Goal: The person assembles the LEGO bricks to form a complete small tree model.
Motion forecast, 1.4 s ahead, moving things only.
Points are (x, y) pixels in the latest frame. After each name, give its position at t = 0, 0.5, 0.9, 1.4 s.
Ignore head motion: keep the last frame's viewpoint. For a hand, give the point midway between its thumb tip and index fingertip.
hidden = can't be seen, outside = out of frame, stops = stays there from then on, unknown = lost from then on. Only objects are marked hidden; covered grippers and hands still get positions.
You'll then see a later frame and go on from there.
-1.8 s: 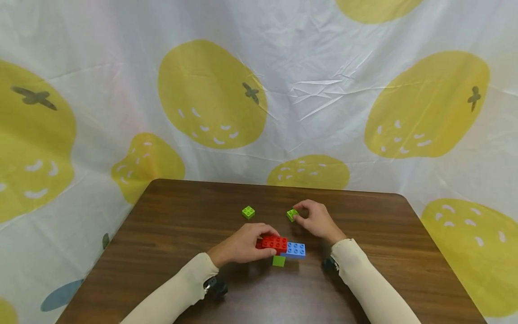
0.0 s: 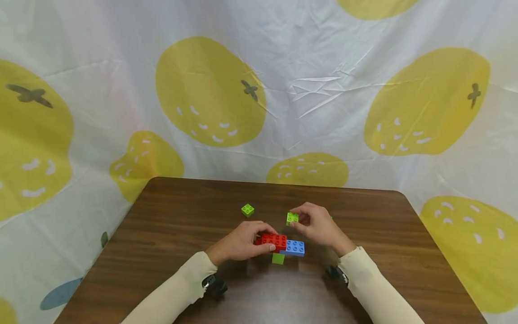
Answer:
small lime square LEGO brick: (292, 219) (296, 228) (294, 239) (293, 242)
right hand: (291, 216) (293, 226) (292, 236) (290, 239)

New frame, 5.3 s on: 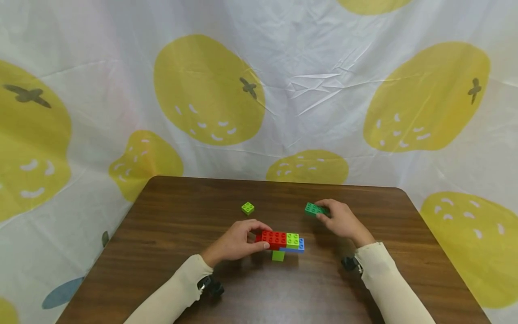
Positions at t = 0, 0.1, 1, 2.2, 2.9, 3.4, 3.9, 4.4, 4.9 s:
dark green rectangular LEGO brick: (315, 210) (314, 209) (296, 214) (280, 234) stops
left hand: (273, 234) (273, 234) (273, 235) (272, 234) (272, 235) (272, 234) (273, 234) (273, 234) (263, 214)
right hand: (316, 206) (314, 206) (297, 211) (281, 230) stops

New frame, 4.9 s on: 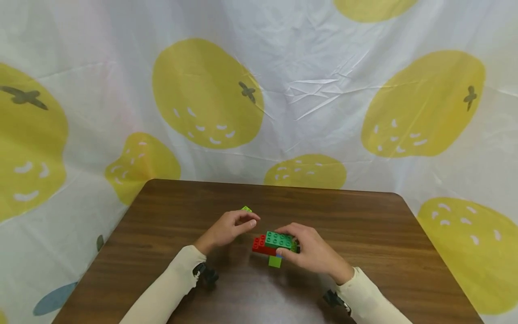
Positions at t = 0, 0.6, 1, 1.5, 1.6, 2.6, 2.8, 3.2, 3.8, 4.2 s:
small lime square LEGO brick: (246, 210) (246, 212) (246, 211) (246, 212) (245, 212) (251, 209) (256, 213) (269, 222) (280, 235) (279, 236)
left hand: (261, 218) (251, 205) (253, 209) (252, 209) (252, 209) (257, 207) (262, 210) (275, 220) (285, 232) (284, 233)

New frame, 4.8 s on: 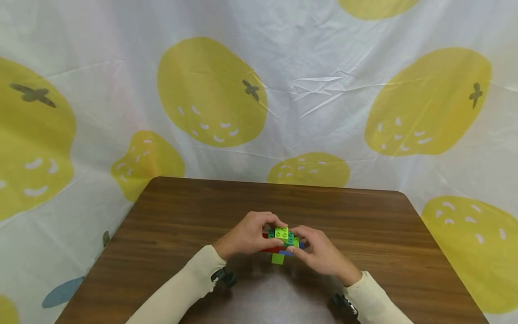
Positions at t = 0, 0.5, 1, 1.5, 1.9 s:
left hand: (286, 232) (286, 232) (275, 233) (270, 235) (271, 232)

